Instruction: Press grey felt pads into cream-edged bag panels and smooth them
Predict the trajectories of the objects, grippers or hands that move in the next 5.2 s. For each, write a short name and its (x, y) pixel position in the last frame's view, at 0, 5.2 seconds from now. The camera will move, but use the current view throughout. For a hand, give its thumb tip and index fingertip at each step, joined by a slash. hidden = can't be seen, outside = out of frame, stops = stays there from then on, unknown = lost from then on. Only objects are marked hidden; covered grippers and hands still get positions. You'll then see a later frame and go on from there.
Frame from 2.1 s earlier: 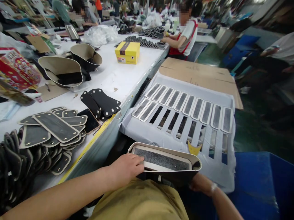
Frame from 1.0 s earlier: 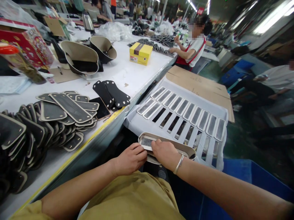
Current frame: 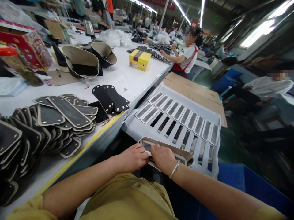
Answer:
left hand: (146, 161)/(146, 161) (141, 146)/(139, 146)
right hand: (154, 151)/(153, 152) (150, 154)/(143, 148)

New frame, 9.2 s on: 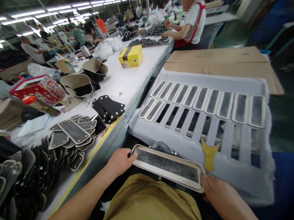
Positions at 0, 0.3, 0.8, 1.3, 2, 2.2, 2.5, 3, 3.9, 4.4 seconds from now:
black cream-edged bag piece with grey felt panel: (168, 167) (160, 165) (157, 163) (156, 163) stops
left hand: (132, 154)/(127, 162) (131, 153)/(128, 161) (134, 150)/(135, 145) (135, 146)/(137, 149) (158, 178)/(162, 159) (174, 180)/(182, 172) (175, 177)/(181, 169) stops
right hand: (195, 180)/(196, 187) (204, 171)/(198, 181) (196, 177)/(203, 188) (196, 172)/(194, 174) (192, 179)/(195, 186) (192, 172)/(197, 183) (196, 177)/(201, 188) (201, 161)/(202, 181) (196, 166)/(198, 189) (194, 174)/(196, 178)

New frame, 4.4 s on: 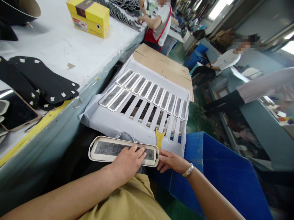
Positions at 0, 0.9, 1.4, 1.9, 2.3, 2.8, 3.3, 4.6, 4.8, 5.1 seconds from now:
black cream-edged bag piece with grey felt panel: (124, 152) (124, 152) (124, 151) (124, 151) (123, 151) (130, 154) (131, 153) (132, 152) stops
left hand: (141, 162)/(146, 154) (141, 160)/(145, 153) (141, 160)/(146, 153) (141, 161)/(146, 153) (141, 161)/(146, 153) (144, 176)/(149, 154) (91, 142)/(96, 147) (95, 143)/(91, 152) (95, 142)/(92, 152) (97, 140)/(98, 149)
right hand: (157, 156)/(156, 159) (152, 150)/(155, 153) (154, 154)/(159, 161) (159, 156)/(160, 160) (154, 155)/(158, 160) (151, 156)/(158, 161) (153, 154)/(159, 160) stops

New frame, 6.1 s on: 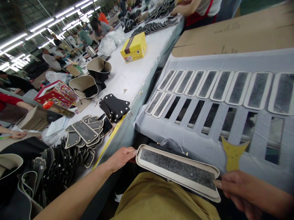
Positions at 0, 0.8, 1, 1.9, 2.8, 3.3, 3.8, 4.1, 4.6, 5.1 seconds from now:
black cream-edged bag piece with grey felt panel: (175, 169) (175, 168) (176, 168) (176, 169) (170, 168) (168, 173) (165, 175) (168, 169) (169, 172) (169, 173)
left hand: (138, 151)/(139, 160) (140, 155)/(133, 158) (143, 152)/(135, 157) (141, 151)/(137, 155) (143, 154)/(142, 156) (137, 158)/(136, 153) (137, 162)/(144, 152) (142, 157)/(147, 147) (146, 153)/(150, 147) (147, 154)/(152, 153)
right hand: (213, 182)/(224, 194) (211, 182)/(224, 195) (213, 180)/(224, 195) (211, 183)/(226, 195) (209, 179)/(223, 197) (209, 184)/(209, 179) (205, 194)/(204, 192) (209, 183)/(208, 181) (216, 182)/(212, 166) (208, 173)/(207, 176)

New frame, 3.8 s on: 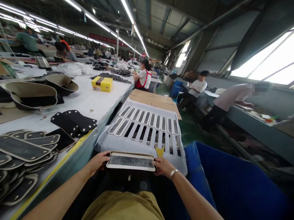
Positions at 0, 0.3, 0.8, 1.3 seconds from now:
left hand: (112, 159)/(114, 154) (115, 154)/(117, 150) (119, 150)/(121, 147) (119, 150)/(122, 151)
right hand: (150, 161)/(150, 164) (151, 158)/(151, 160) (153, 154)/(152, 151) (150, 153)/(150, 156)

